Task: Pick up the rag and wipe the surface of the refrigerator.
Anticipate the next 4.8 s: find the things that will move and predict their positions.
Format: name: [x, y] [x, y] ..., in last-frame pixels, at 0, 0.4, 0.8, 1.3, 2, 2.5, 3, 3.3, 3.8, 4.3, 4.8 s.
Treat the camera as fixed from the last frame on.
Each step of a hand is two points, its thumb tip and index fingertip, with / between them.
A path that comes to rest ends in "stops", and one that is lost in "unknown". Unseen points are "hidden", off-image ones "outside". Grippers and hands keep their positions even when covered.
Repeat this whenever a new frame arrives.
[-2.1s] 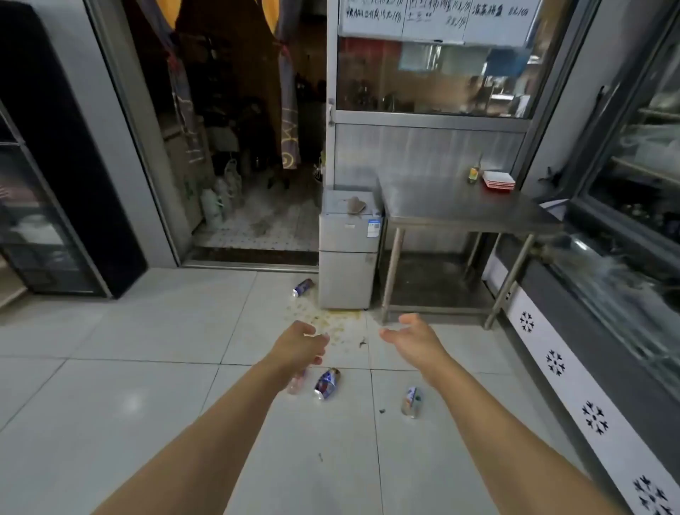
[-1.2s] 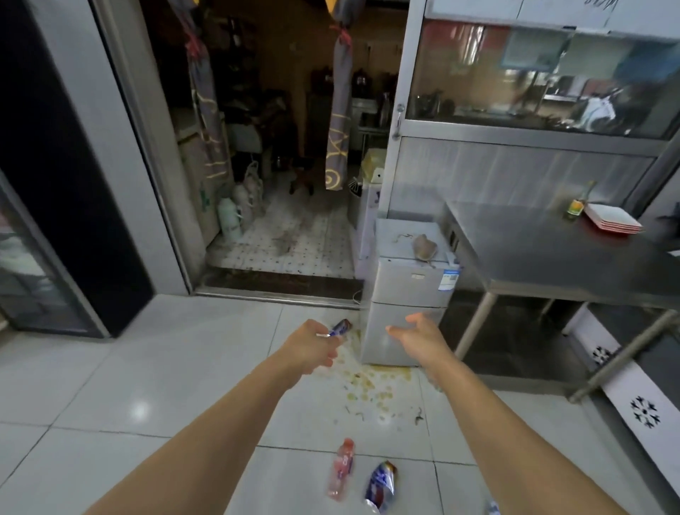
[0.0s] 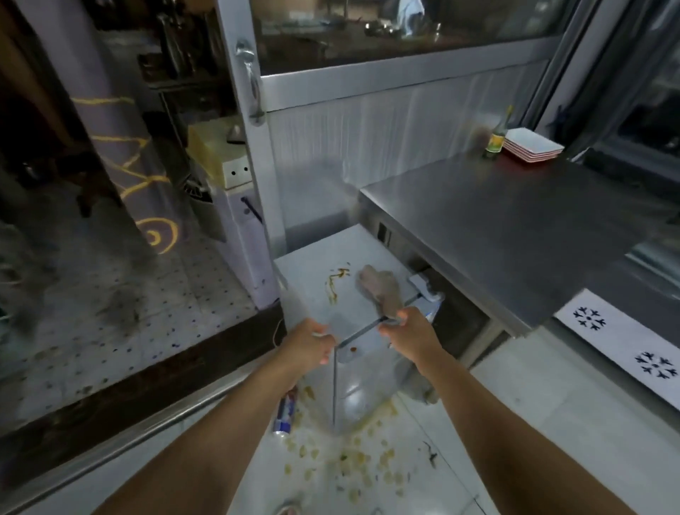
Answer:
gray-brown rag: [380, 289] [376, 282] [372, 286] [350, 256] [319, 209] [329, 242] [361, 254] [384, 261] [408, 269] [360, 241] [359, 240]
left hand: [333, 335]/[327, 332] [330, 292]/[332, 290] [333, 287]/[335, 284] [339, 224]/[345, 223] [286, 175]/[285, 182] [310, 213]/[316, 199] [340, 237]/[346, 227] [336, 246]/[346, 232] [335, 248]/[347, 234] [330, 250]/[340, 232] [323, 252]/[329, 233]
right hand: [379, 324]/[394, 316] [374, 294]/[387, 289] [386, 286]/[385, 278] [350, 251]/[357, 237] [334, 191]/[332, 191] [324, 233]/[343, 214] [365, 248]/[371, 238] [362, 261]/[382, 253] [390, 262]/[409, 255] [354, 238]/[364, 223] [354, 230]/[363, 219]

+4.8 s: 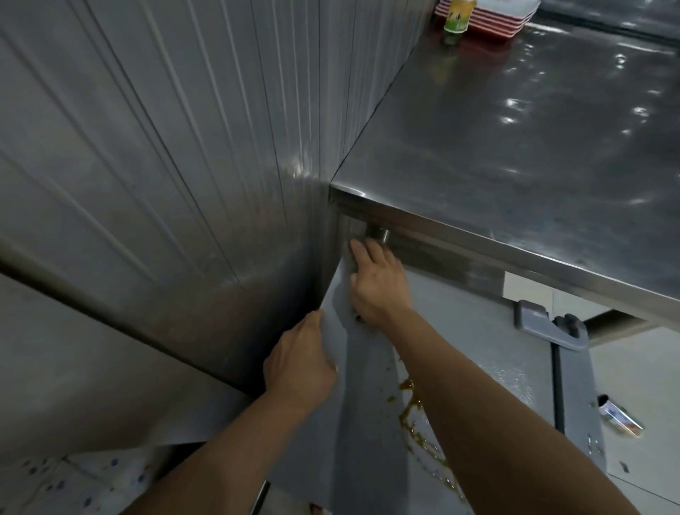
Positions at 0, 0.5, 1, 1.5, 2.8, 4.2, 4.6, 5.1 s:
gray-brown rag: [354, 271] [301, 328] [305, 336] [310, 327] [332, 451] [398, 346] [349, 415] [441, 462]
left hand: [335, 356]/[317, 303] [316, 406]/[285, 383] [308, 420]/[282, 410] [302, 461]/[271, 440] [289, 477]/[304, 421] [321, 410]/[330, 336] [294, 437]/[306, 361] [304, 451]/[322, 384]
right hand: [355, 268]/[355, 236] [305, 354]/[289, 333] [317, 364]/[296, 324] [315, 346]/[296, 319] [329, 492]/[346, 421] [409, 366]/[406, 325] [370, 440]/[350, 394] [452, 486]/[452, 429]

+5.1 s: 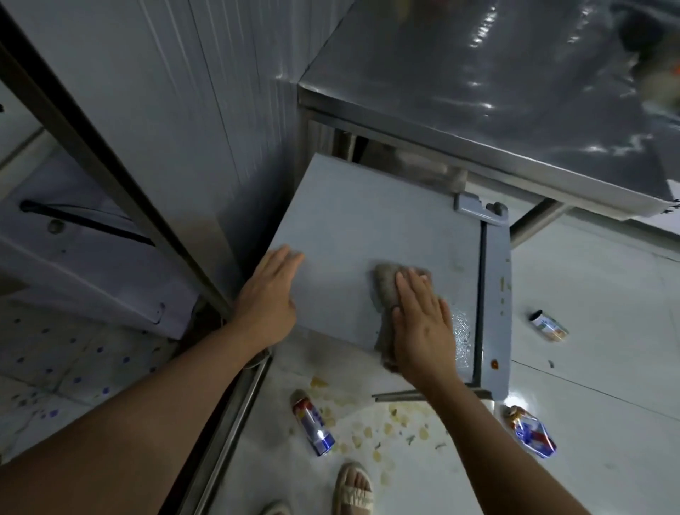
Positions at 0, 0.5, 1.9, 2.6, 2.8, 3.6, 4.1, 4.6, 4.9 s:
gray-brown rag: [391, 292] [385, 233] [437, 198] [494, 246] [493, 237] [462, 238] [429, 223] [410, 201] [381, 281]
left hand: [285, 294]/[298, 246] [303, 253]/[309, 206] [391, 233]/[408, 198] [393, 236]/[407, 205] [393, 236]/[406, 205] [390, 240]/[400, 206] [379, 258]/[383, 226] [375, 260]/[379, 224] [358, 266]/[364, 226]
right hand: [398, 304]/[400, 270] [389, 244]/[397, 215] [446, 202]/[446, 180] [491, 264]/[510, 234] [493, 249]/[509, 227] [467, 251]/[478, 220] [437, 230]/[443, 196] [426, 212]/[420, 186] [395, 309]/[386, 273]

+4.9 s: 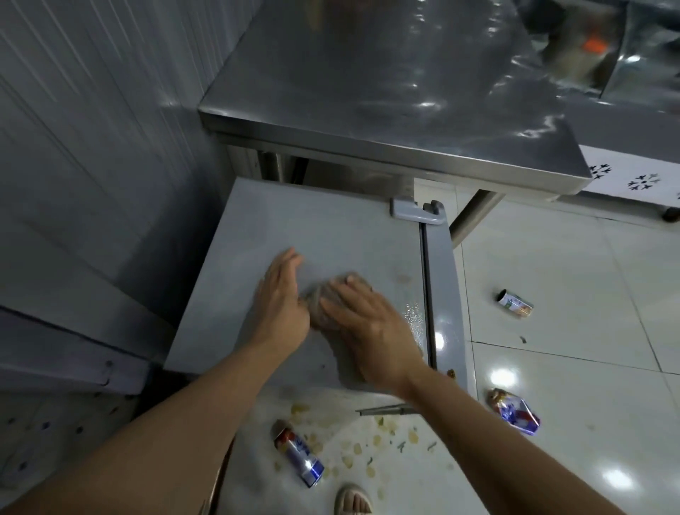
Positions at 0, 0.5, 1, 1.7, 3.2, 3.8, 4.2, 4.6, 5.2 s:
gray-brown rag: [322, 307] [342, 305] [412, 269] [449, 304] [177, 363] [385, 374] [406, 376] [407, 386] [404, 397]
left hand: [294, 295]/[295, 250] [293, 332]/[306, 286] [365, 339]/[371, 299] [359, 340]/[363, 302] [142, 401]/[133, 348] [230, 397]/[238, 366] [246, 381]/[235, 361] [251, 381]/[232, 365] [282, 380]/[273, 370]
right hand: [342, 334]/[326, 297] [359, 329]/[353, 293] [429, 294]/[424, 256] [444, 322]/[461, 289] [195, 392]/[193, 351] [382, 405]/[397, 371] [404, 401]/[424, 376] [407, 397]/[424, 393] [397, 407]/[422, 398]

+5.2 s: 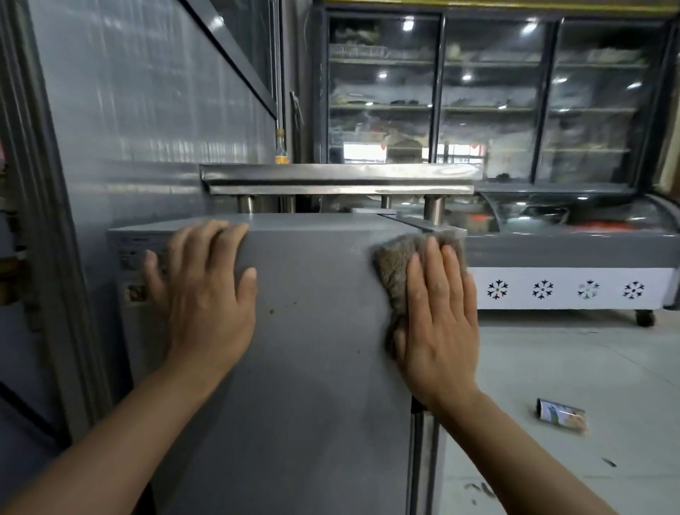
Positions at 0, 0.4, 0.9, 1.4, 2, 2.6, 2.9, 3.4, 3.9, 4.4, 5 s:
gray-brown rag: [402, 271] [343, 225] [266, 250] [185, 261] [103, 254] [150, 356] [180, 406] [244, 375] [307, 350] [355, 361] [392, 402]
left hand: [247, 274]/[237, 229] [208, 292]/[207, 233] [144, 339]/[146, 268] [131, 348]/[103, 289] [119, 388]/[104, 331] [115, 446]/[108, 384] [128, 441]/[135, 395] [177, 461]/[132, 395] [245, 445]/[225, 368] [293, 467]/[304, 382] [294, 510]/[320, 422]
right hand: [404, 307]/[419, 251] [346, 271]/[359, 205] [279, 298]/[276, 232] [205, 309]/[192, 247] [128, 293]/[107, 235] [180, 382]/[140, 345] [197, 455]/[162, 419] [260, 413]/[240, 371] [324, 380]/[306, 335] [376, 385]/[363, 344] [397, 426]/[402, 387]

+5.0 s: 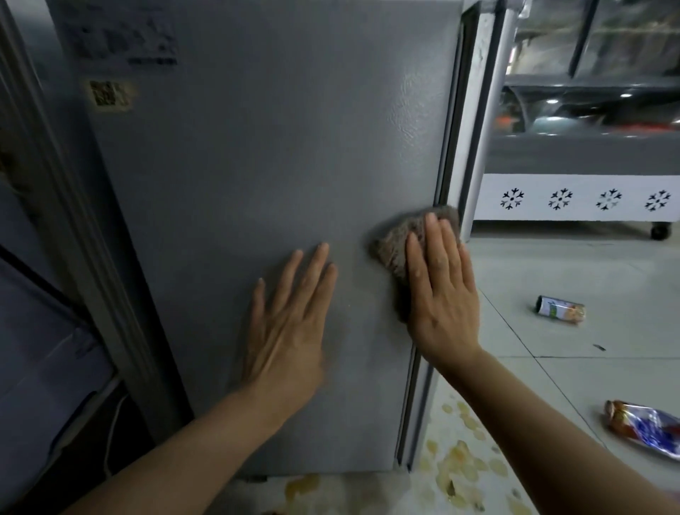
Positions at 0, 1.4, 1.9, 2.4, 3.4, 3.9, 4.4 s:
gray-brown rag: [405, 246] [256, 357] [207, 353] [173, 323] [223, 399] [289, 417] [316, 407]
left hand: [302, 343]/[328, 264] [204, 372]/[201, 300] [174, 369]/[149, 309] [179, 405]/[166, 365] [200, 410]/[192, 365] [210, 403]/[192, 367] [217, 405]/[191, 368]
right hand: [408, 275]/[418, 225] [292, 375]/[251, 349] [237, 379]/[202, 359] [179, 353]/[156, 332] [257, 416]/[222, 394] [306, 423]/[295, 416] [338, 417]/[318, 407]

